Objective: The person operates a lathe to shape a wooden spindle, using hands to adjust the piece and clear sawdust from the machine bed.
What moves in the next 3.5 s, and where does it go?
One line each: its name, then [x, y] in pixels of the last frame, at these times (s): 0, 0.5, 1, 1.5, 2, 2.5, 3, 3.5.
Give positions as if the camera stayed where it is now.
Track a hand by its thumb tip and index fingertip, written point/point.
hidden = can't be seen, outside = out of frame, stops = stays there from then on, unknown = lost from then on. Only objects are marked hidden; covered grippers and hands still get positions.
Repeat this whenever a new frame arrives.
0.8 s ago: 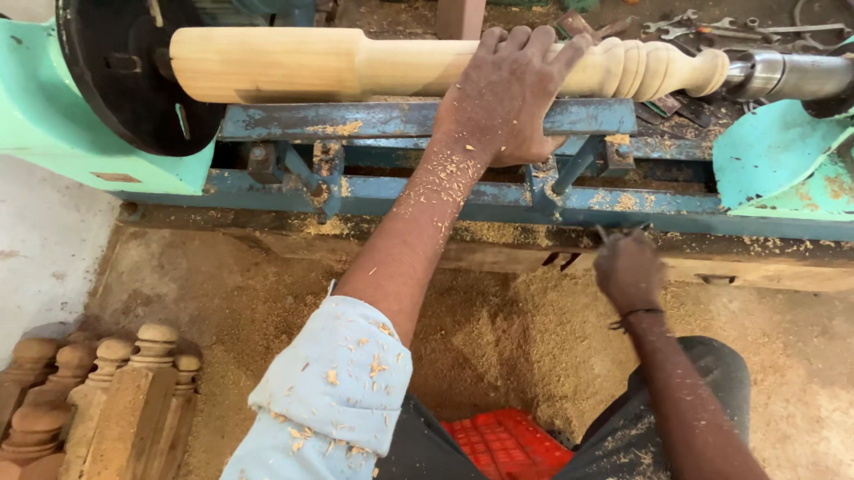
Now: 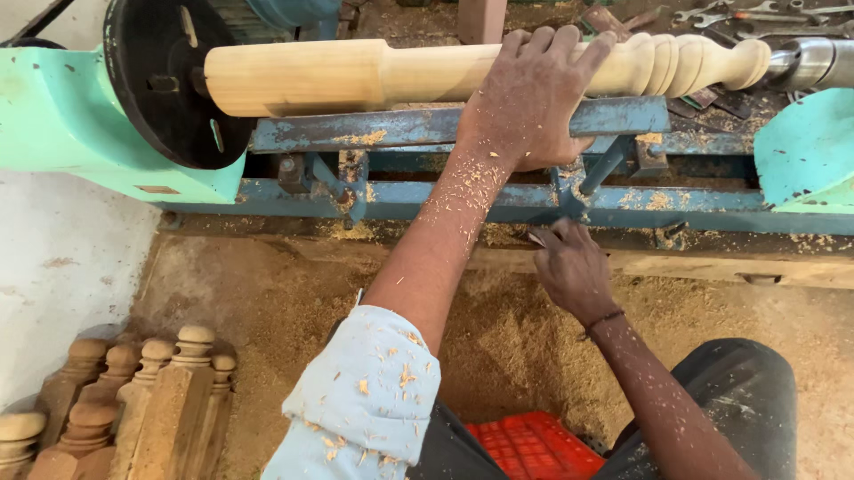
small flat brown sandpaper piece: [542, 237] [632, 246] [602, 241] [605, 245] [600, 240] [565, 237] [546, 237] [536, 240]
right hand: [545, 246]/[540, 235] [642, 252]/[638, 255] [624, 249]/[627, 245] [620, 246]/[615, 250] [618, 243]/[611, 251] [583, 236]/[581, 229] [566, 241]/[566, 229] [558, 243]/[557, 234]

